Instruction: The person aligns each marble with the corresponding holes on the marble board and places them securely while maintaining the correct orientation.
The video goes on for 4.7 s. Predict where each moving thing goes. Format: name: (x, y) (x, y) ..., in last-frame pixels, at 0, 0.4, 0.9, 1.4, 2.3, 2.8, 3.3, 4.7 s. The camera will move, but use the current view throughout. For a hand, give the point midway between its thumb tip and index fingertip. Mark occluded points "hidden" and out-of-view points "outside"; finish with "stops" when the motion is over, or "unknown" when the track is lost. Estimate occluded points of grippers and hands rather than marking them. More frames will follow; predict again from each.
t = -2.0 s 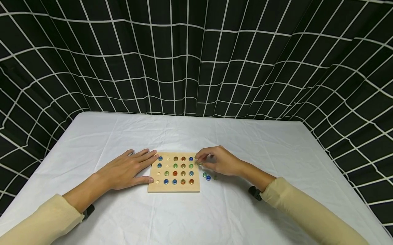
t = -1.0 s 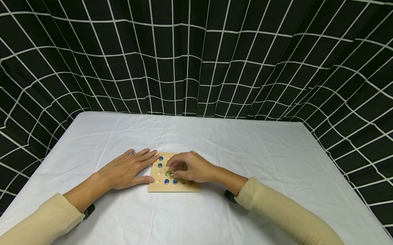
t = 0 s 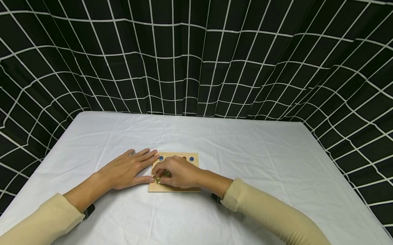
yellow-green glass marble: (216, 177) (216, 177) (216, 177) (216, 177) (217, 178) (209, 174) (202, 171) (168, 169)
right hand: (160, 179) (161, 176) (189, 166) (208, 170) (218, 178) (212, 175) (204, 171) (170, 169)

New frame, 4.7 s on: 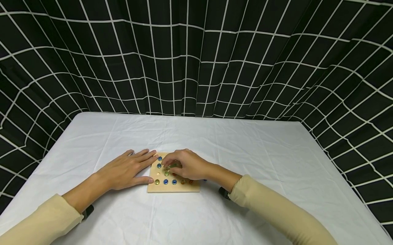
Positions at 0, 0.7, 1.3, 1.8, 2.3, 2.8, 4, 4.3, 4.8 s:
yellow-green glass marble: (167, 169) (159, 173) stops
green glass marble: (204, 175) (204, 175) (204, 175) (204, 175) (204, 175) (204, 174) (201, 167) (193, 165) (181, 165)
right hand: (169, 169) (160, 174) (166, 165) (184, 162) (203, 169) (207, 173) (203, 167) (196, 165) (182, 163)

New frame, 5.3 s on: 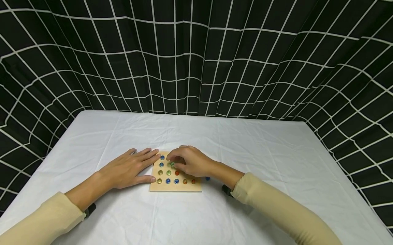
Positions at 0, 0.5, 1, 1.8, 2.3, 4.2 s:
right hand: (174, 164) (169, 165) (173, 161) (195, 167) (208, 178) unknown

